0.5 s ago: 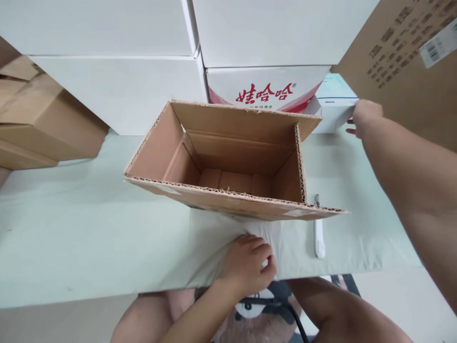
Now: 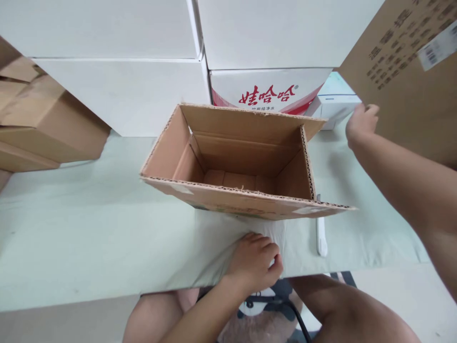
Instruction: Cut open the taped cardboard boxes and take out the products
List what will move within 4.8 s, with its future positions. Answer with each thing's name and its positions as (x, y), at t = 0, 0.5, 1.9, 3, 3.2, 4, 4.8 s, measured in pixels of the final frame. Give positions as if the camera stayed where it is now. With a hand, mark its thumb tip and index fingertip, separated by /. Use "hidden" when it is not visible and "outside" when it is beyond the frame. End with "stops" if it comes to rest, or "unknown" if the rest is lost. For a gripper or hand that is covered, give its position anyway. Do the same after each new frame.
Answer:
open cardboard box with green print: (239, 162) (249, 164) (395, 131) (346, 105) stops
plain narrow cardboard box: (57, 119) (57, 119) (57, 119) (57, 119) (57, 119) (51, 132) (112, 175)
left hand: (273, 257)/(272, 263) (270, 256)/(266, 268) (236, 215)/(233, 225) (233, 213)/(230, 224) (225, 216)/(223, 228) (148, 244)/(118, 269) (67, 245)/(60, 250)
right hand: (357, 107)/(336, 106) (305, 163)/(311, 161) outside/(450, 173) (320, 124)/(319, 127) (272, 159)/(270, 160) (58, 164)/(43, 147) (148, 191)/(130, 169)

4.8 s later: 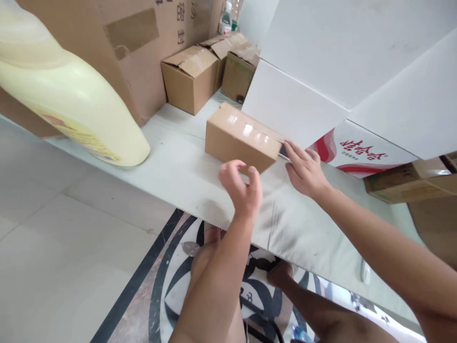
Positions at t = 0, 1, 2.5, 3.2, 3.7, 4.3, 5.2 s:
plain narrow cardboard box: (241, 138) (352, 223) (366, 245) (363, 243) (362, 243) (358, 241) (366, 246)
white utility knife: (366, 272) (366, 272) outside outside outside outside (401, 264)
left hand: (246, 168)/(244, 168) (350, 210)/(335, 186) (360, 233)/(343, 209) (355, 233)/(342, 208) (355, 233)/(340, 208) (350, 230)/(338, 206) (355, 226)/(343, 207)
right hand: (289, 163)/(280, 144) (390, 255)/(368, 233) outside (419, 278)/(436, 285) (428, 273)/(445, 289) (425, 269)/(434, 284) (393, 250)/(397, 246)

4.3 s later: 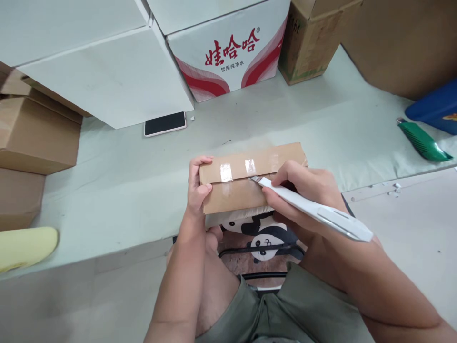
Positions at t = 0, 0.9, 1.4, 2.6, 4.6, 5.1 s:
plain narrow cardboard box: (252, 177) (257, 178) (258, 180) (238, 180) (241, 162) (261, 132)
white utility knife: (313, 209) (323, 155) (293, 146) stops
pink product box: hidden hidden (254, 179) (254, 179) (191, 96) (210, 217)
left hand: (212, 187)/(207, 164) (206, 183)/(206, 162) (202, 172)/(193, 181) (173, 198)/(181, 186) (213, 19)/(246, 74) unknown
right hand: (264, 187)/(281, 195) (309, 148)/(315, 139) (305, 147)/(311, 149) (325, 190)/(293, 190) (264, 199)/(285, 175) (288, 199)/(303, 174)

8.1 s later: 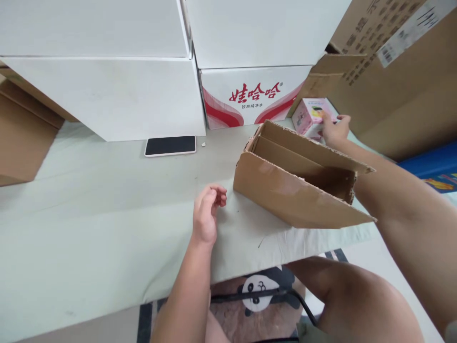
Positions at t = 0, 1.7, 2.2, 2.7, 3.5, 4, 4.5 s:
open cardboard box with green print: (325, 81) hidden (317, 72) (326, 61) stops
plain narrow cardboard box: (300, 179) (300, 179) (300, 179) (294, 180) (309, 180) (398, 129) (348, 126)
left hand: (215, 189)/(223, 194) (203, 176)/(212, 184) (206, 179)/(216, 185) (194, 188)/(207, 192) (196, 188)/(207, 193) (209, 188)/(218, 193) (218, 185)/(226, 190)

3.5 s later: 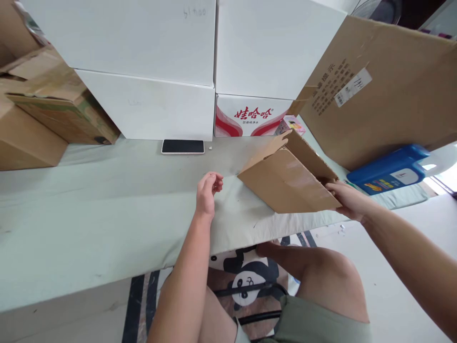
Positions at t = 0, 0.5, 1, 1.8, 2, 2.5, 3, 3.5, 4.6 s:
plain narrow cardboard box: (289, 174) (337, 146) (314, 143) (298, 121) stops
taped cardboard box with red and green print: (68, 107) (68, 107) (68, 107) (68, 107) (68, 107) (68, 107) (76, 118) (84, 129) (261, 197)
left hand: (215, 175)/(221, 180) (223, 176)/(227, 181) (228, 175)/(233, 180) (224, 174)/(229, 180) (218, 176)/(225, 182) (164, 190)/(172, 197) (127, 198)/(134, 203) (102, 207)/(104, 219) (239, 201)/(228, 176)
right hand: (317, 192)/(323, 190) (355, 182)/(352, 173) (328, 150)/(336, 147) (293, 127)/(290, 132) (276, 140)/(275, 141) (143, 153)/(140, 148) unknown

